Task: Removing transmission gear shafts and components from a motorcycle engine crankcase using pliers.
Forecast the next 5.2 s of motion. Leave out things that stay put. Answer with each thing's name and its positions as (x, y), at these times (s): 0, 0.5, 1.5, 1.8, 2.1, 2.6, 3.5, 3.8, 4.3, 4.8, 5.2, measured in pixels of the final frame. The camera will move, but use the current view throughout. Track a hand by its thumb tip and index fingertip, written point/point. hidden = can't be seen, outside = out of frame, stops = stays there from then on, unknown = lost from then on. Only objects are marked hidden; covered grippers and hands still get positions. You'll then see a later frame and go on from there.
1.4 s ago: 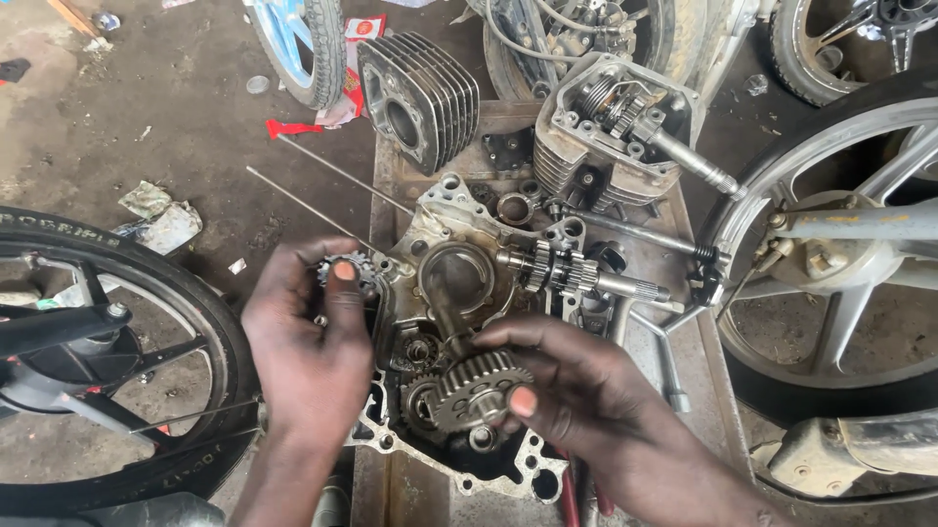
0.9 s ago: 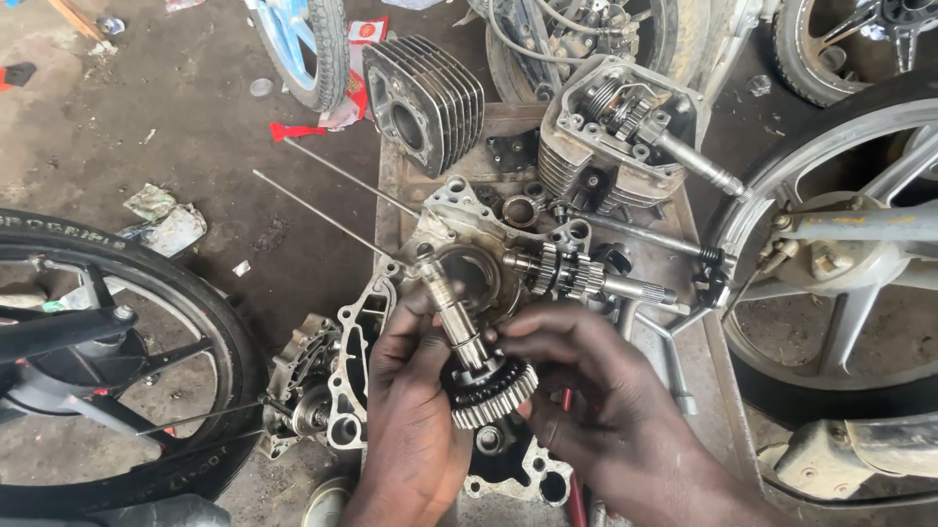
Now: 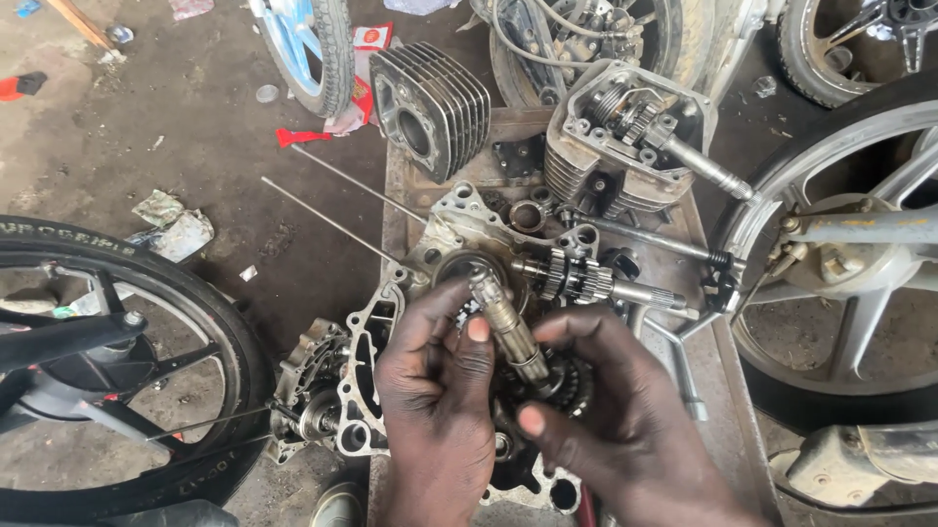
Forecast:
transmission shaft with large gear: (525, 351) (537, 347) (553, 347) (552, 349) (550, 352) (546, 356) (543, 358) (543, 359) stops
small steel gear: (469, 312) (443, 300) (507, 316) (507, 316) (505, 319) (501, 320) (485, 325) (469, 326) (465, 331) (454, 340) (458, 343)
left hand: (485, 322)/(482, 285) (426, 300)/(417, 269) (492, 324)/(451, 262) (495, 322)/(462, 266) (501, 321)/(469, 270) (504, 323)/(482, 282) (491, 343)/(470, 265) (509, 354)/(502, 290) (505, 354)/(500, 301) (503, 361)/(500, 322) (507, 360)/(501, 318)
right hand: (520, 423)/(530, 353) (548, 395)/(555, 345) (558, 390)/(572, 328) (557, 397)/(569, 332) (554, 399)/(565, 335) (547, 399)/(555, 338) (548, 400)/(560, 342) (549, 403)/(563, 338) (549, 403)/(560, 340) (544, 402)/(549, 351) (553, 395)/(551, 350)

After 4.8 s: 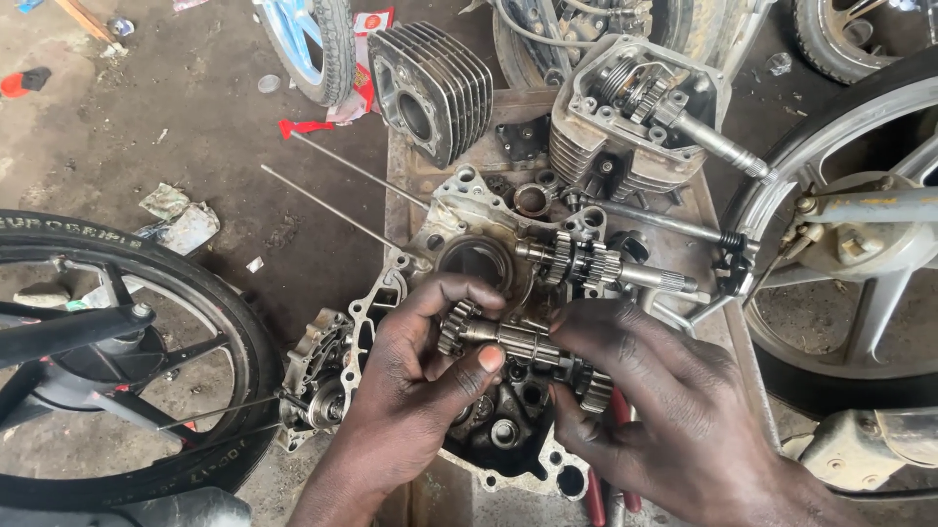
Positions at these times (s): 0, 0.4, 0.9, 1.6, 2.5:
transmission shaft with large gear: (536, 348) (544, 351) (549, 344) stops
left hand: (506, 347)/(503, 308) (510, 347)/(504, 304) (512, 347)/(508, 305) (515, 354)/(498, 287) (512, 343)/(500, 292)
right hand: (549, 389)/(553, 336) (558, 381)/(555, 336) (562, 376)/(566, 319) (565, 380)/(568, 318) (570, 375)/(566, 313)

